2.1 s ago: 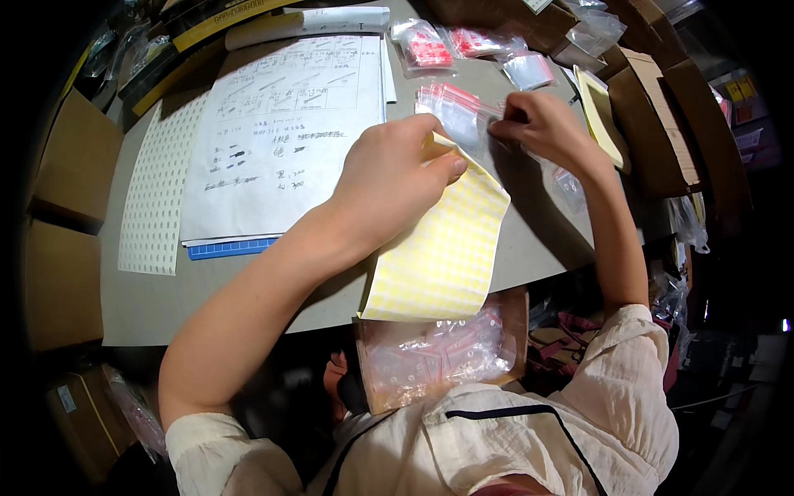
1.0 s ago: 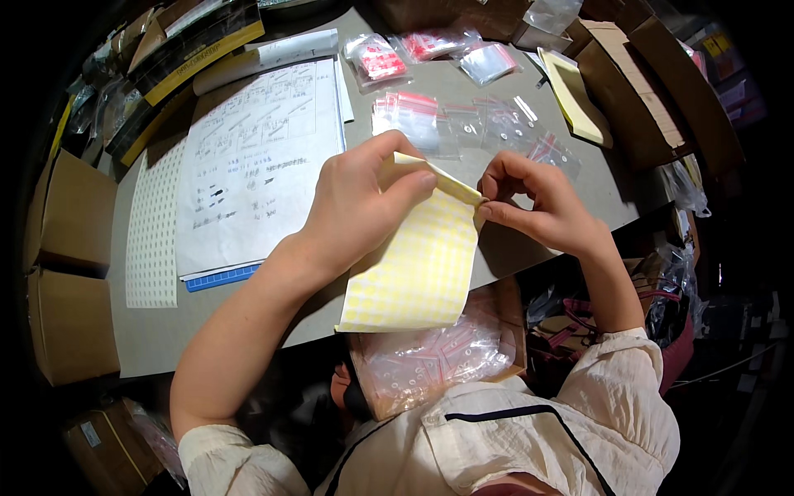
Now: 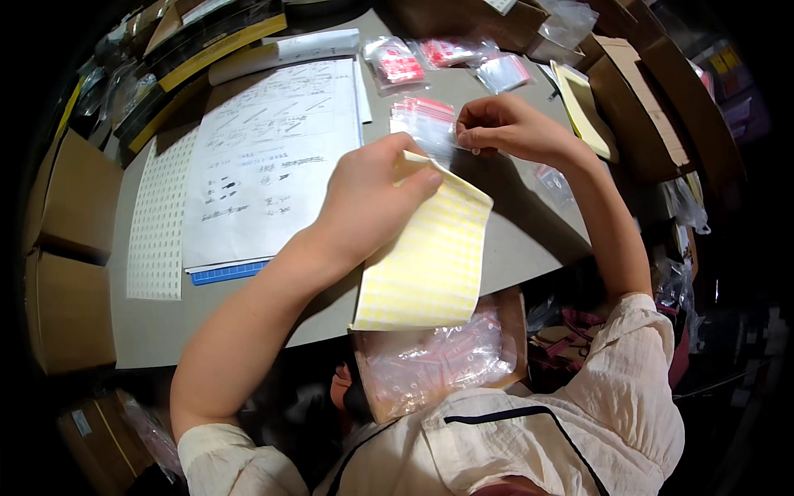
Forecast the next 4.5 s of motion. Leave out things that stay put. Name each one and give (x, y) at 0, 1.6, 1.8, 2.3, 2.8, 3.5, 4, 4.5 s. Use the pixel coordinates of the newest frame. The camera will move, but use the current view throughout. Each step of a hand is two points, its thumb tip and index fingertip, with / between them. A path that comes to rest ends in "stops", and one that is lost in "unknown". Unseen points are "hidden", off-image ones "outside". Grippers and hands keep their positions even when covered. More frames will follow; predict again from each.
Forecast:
yellow sticker sheet: (426, 246) (434, 249) (436, 248) (386, 138) (378, 129) (447, 223) (397, 195) (441, 212)
bunch of small labeled zip bags: (543, 174) (534, 159) (542, 146) (529, 178) (508, 236) (472, 356) hidden hidden
left hand: (431, 177)/(417, 171) (443, 186)/(425, 174) (445, 180)/(432, 169) (339, 62)/(340, 61) (315, 48)/(320, 42) (441, 152)/(445, 120) (415, 123)/(409, 92) (418, 169)/(414, 118)
right hand: (460, 143)/(465, 145) (499, 153)/(518, 118) (532, 132)/(534, 104) (537, 158)/(517, 135) (501, 212)/(491, 188) (573, 157)/(492, 154) (445, 121)/(410, 108) (445, 154)/(433, 109)

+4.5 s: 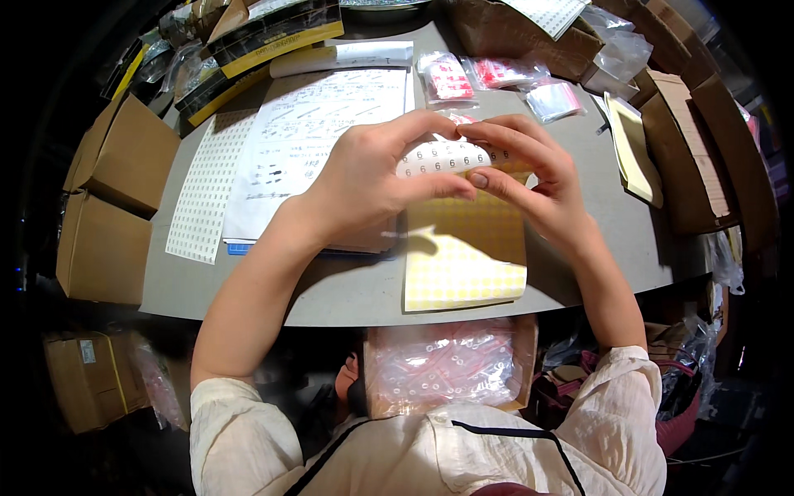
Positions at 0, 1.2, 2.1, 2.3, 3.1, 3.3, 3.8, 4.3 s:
yellow sticker sheet: (465, 229) (423, 246) (457, 255) (457, 261) (470, 257) (468, 264) (472, 273) (472, 273)
small clear zip bag with red strip: hidden hidden (511, 160) (516, 166) (563, 184) (563, 184) hidden hidden
left hand: (451, 185)/(452, 136) (444, 163)/(440, 155) (458, 180)/(451, 181) (461, 186)/(455, 188) (455, 186)/(451, 187) (458, 191)/(451, 190) (465, 197)/(453, 204) (464, 197)/(455, 204)
right hand: (476, 175)/(469, 129) (476, 170)/(477, 153) (521, 153)/(523, 154) (522, 166)/(531, 157) (548, 160)/(568, 149) (540, 168)/(553, 159) (501, 212)/(498, 197) (524, 150)/(533, 151)

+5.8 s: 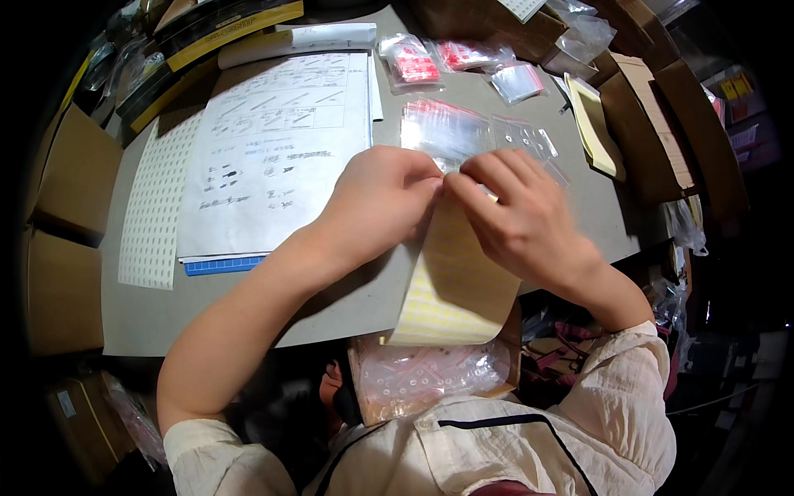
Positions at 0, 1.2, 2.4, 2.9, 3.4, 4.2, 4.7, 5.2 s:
yellow sticker sheet: (457, 267) (458, 269) (411, 265) (415, 269) (419, 268) (424, 263) (432, 270) (434, 269)
left hand: (435, 185)/(434, 197) (442, 184)/(433, 189) (434, 181)/(422, 175) (436, 181)/(425, 177) (439, 184)/(430, 178) (441, 182)/(433, 173) (444, 190)/(443, 177) (430, 191)/(427, 183)
right hand: (470, 202)/(459, 188) (494, 133)/(517, 124) (491, 202)/(487, 187) (508, 139)/(524, 133) (512, 135)/(506, 129) (506, 183)/(512, 172) (498, 210)/(498, 193) (500, 212)/(492, 195)

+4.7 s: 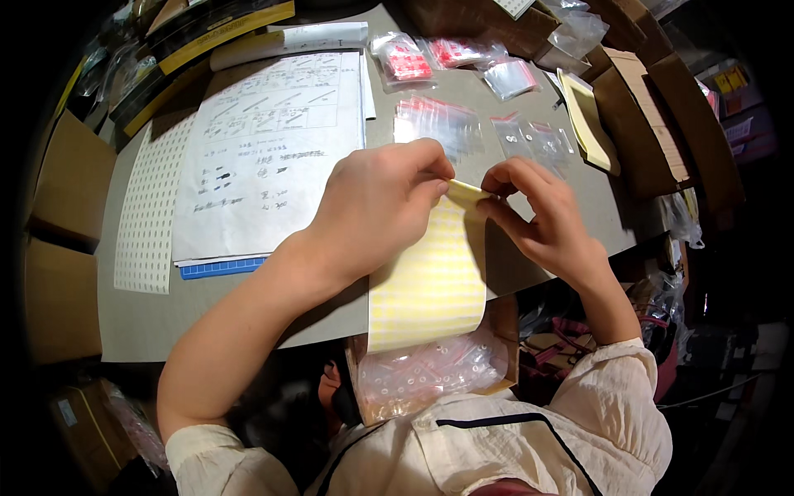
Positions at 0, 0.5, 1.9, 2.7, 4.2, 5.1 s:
yellow sticker sheet: (428, 267) (430, 267) (415, 276) (425, 273) (418, 267) (428, 267)
left hand: (439, 186)/(437, 174) (424, 188)/(421, 180) (423, 203)/(418, 194) (430, 198)/(422, 185) (459, 192)/(430, 188) (428, 179)/(424, 182)
right hand: (493, 206)/(493, 188) (495, 207)/(487, 191) (527, 208)/(531, 199) (476, 125)/(484, 109) (474, 203)/(478, 182) (477, 123)/(493, 123)

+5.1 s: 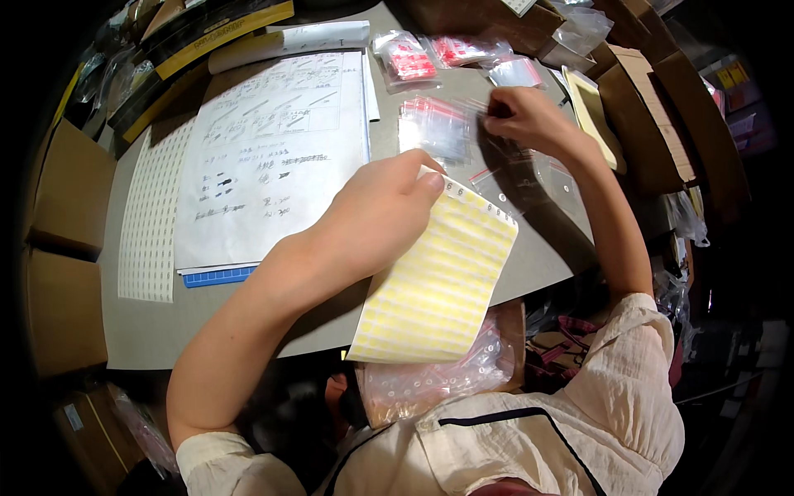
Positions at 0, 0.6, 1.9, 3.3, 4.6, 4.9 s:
left hand: (433, 182)/(429, 185) (434, 174)/(422, 173) (432, 174)/(416, 177) (446, 162)/(429, 174) (447, 177)/(428, 189) (448, 176)/(428, 187)
right hand: (481, 124)/(498, 123) (479, 118)/(486, 103) (463, 133)/(472, 123) (458, 179)/(459, 163) (471, 132)/(469, 120) (472, 135)/(475, 120)

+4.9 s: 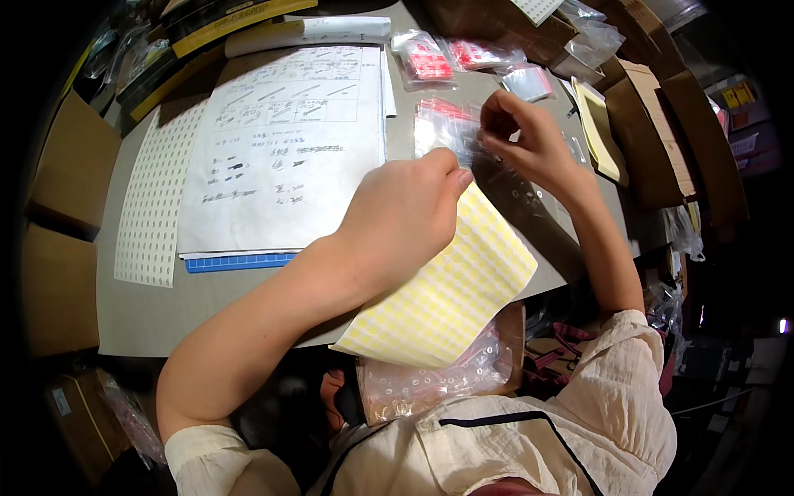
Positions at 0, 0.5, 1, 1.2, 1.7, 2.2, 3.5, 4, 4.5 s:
yellow sticker sheet: (442, 279) (428, 322) (419, 333) (419, 330) (439, 308) (452, 267) (441, 273) (451, 276) (437, 266)
small clear zip bag with red strip: hidden (512, 200) (520, 214) (523, 214) (530, 216) (530, 216) hidden hidden hidden
small clear zip bag with red strip: hidden hidden hidden hidden hidden hidden hidden (475, 144) (496, 141)
left hand: (464, 176)/(442, 186) (474, 240)/(462, 234) (472, 260)/(462, 254) (474, 255)/(468, 250) (483, 231)/(480, 223) (470, 177)/(463, 176) (474, 215)/(462, 207) (484, 223)/(468, 207) (469, 199)/(455, 194)
right hand: (485, 138)/(489, 124) (517, 224)/(515, 211) (531, 191)/(531, 178) (500, 149)/(501, 137) (514, 145)/(528, 122) (524, 249)/(523, 226) (510, 144)/(522, 135) (474, 137)/(484, 123) (524, 217)/(523, 202)

